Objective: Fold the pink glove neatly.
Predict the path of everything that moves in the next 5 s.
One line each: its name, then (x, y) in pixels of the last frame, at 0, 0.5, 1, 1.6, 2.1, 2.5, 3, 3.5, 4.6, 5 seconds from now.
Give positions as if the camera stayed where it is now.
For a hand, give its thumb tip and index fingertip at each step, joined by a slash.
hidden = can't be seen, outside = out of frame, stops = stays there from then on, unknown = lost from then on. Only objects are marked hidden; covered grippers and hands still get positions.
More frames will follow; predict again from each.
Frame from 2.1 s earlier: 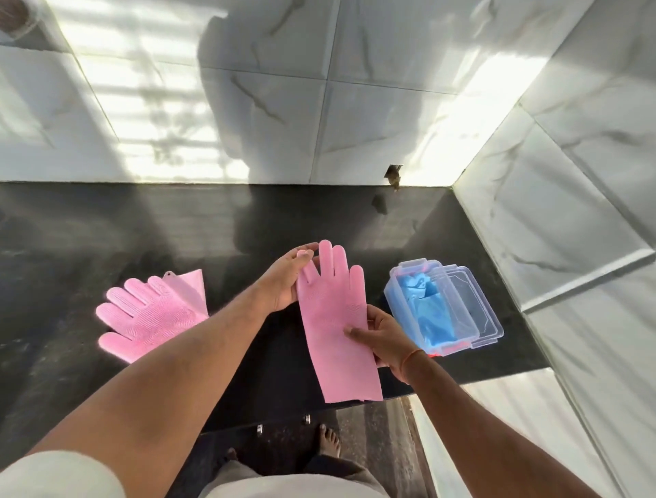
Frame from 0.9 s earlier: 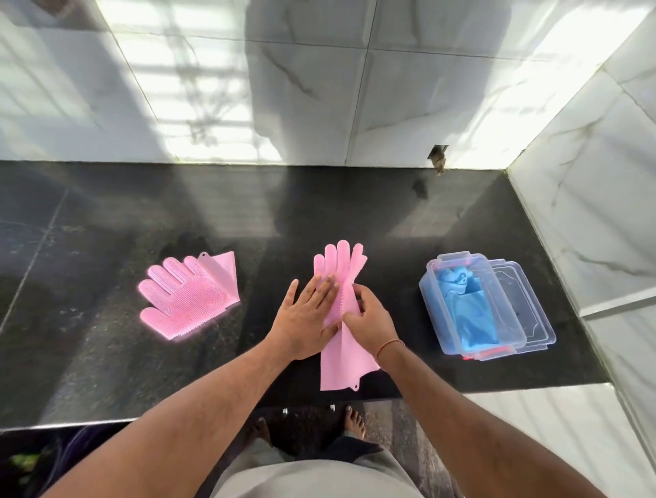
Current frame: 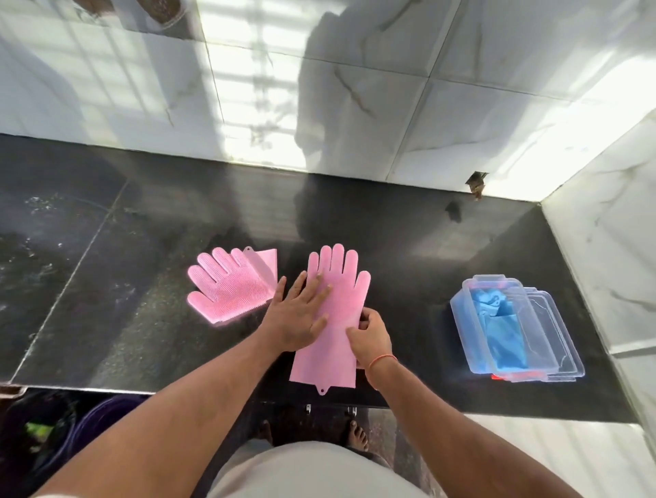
pink rubber glove: (332, 318) (337, 319) (361, 319) stops
pink rubber glove: (234, 284) (234, 284) (235, 279) (238, 291) (263, 273) (359, 294) (409, 313) (400, 321) (404, 330) (390, 312)
left hand: (326, 310)/(327, 279) (330, 321)/(319, 285) (261, 292)/(247, 255) (204, 300)/(184, 278) (238, 255)/(244, 267) (356, 275)/(345, 250) (406, 290)/(395, 261) (380, 317)/(378, 284) (431, 297)/(420, 288) (396, 269)/(387, 278)
right hand: (351, 331)/(353, 313) (368, 336)/(369, 309) (322, 314)/(322, 292) (253, 297)/(255, 299) (270, 261)/(279, 266) (376, 250)/(376, 247) (422, 311)/(438, 280) (424, 330)/(431, 307) (435, 379)/(435, 370) (407, 362)/(396, 342)

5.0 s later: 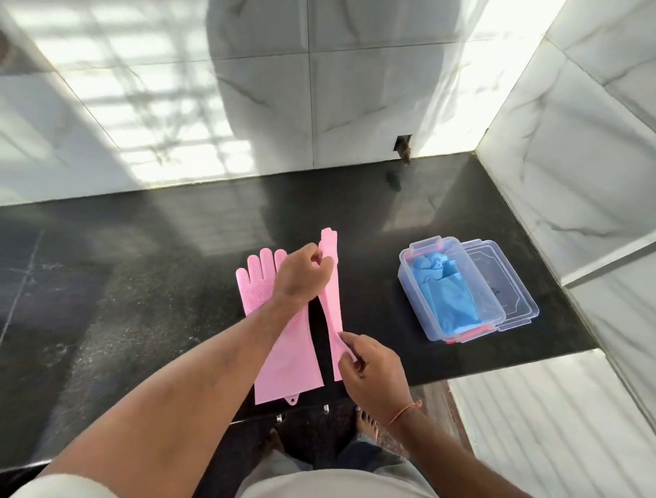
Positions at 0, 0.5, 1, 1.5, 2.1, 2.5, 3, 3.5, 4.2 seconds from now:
pink rubber glove: (282, 334) (282, 334) (282, 334) hidden hidden hidden (271, 402) (260, 400) (257, 329)
pink rubber glove: (331, 303) (267, 325) (268, 325) (271, 327) (274, 332) (275, 334) (274, 332) (271, 345) (268, 287)
left hand: (324, 259)/(318, 270) (236, 287)/(236, 299) (238, 295)/(236, 288) (245, 308)/(232, 282) (265, 381)/(251, 372) (267, 427)/(269, 390) (262, 396)/(265, 387) (270, 428)/(261, 387) (256, 316)/(232, 311)
right hand: (347, 352)/(338, 334) (267, 371)/(258, 349) (260, 388)/(257, 360) (280, 384)/(274, 355) (316, 371)/(316, 372) (312, 390)/(305, 374) (321, 379)/(313, 376) (307, 368)/(305, 371) (288, 293)/(296, 293)

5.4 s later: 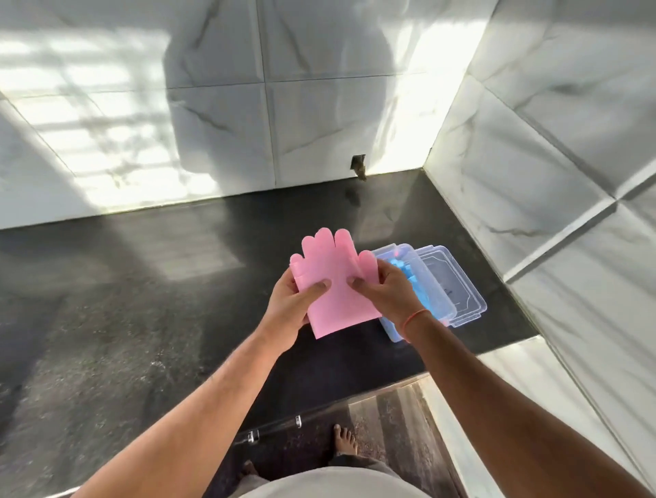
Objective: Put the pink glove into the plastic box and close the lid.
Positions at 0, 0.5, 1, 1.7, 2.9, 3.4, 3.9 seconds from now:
pink rubber glove: (336, 287) (414, 287) (410, 287) (403, 295) (323, 294) (320, 289) (320, 289)
clear plastic box with red latches: (415, 291) (415, 291) (415, 291) (405, 292) (322, 295) (324, 289) (324, 289)
left hand: (328, 283)/(321, 269) (402, 285)/(387, 268) (400, 282)/(364, 249) (387, 289)/(415, 280) (303, 295)/(299, 296) (382, 248)/(381, 246) (424, 260)/(418, 243)
right hand: (349, 278)/(355, 272) (423, 280)/(431, 268) (418, 275)/(428, 252) (407, 313)/(409, 284) (345, 292)/(331, 283) (435, 298)/(440, 284) (469, 321)/(475, 323)

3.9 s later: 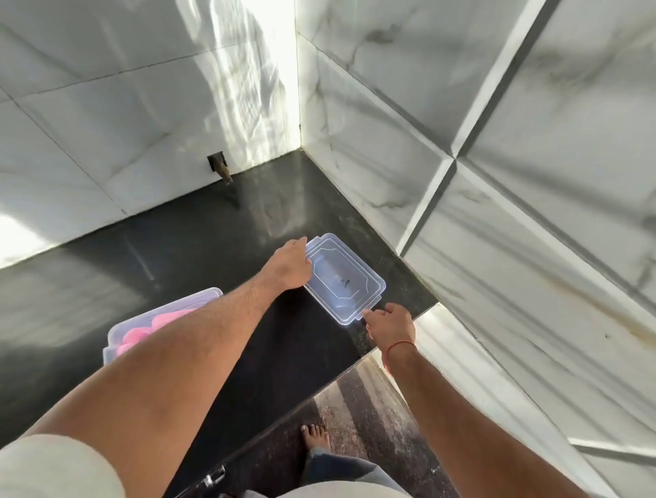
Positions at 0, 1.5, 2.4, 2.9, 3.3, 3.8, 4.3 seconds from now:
clear plastic box with red latches: (162, 327) (162, 327) (174, 349) (174, 348) (173, 347) (176, 346) (158, 359)
clear plastic lid: (341, 278) (167, 339) (172, 338) (171, 339) (171, 339) (173, 338) (155, 352)
left hand: (306, 259)/(300, 240) (108, 352)/(99, 350) (121, 354)/(134, 361) (122, 356)/(126, 359) (117, 351)/(121, 345) (112, 353)/(112, 341) (111, 370)/(87, 330)
right hand: (363, 313)/(371, 313) (216, 315)/(227, 302) (215, 322)/(235, 308) (216, 323)/(220, 323) (217, 316)/(216, 317) (217, 315)/(216, 307) (187, 337)/(180, 294)

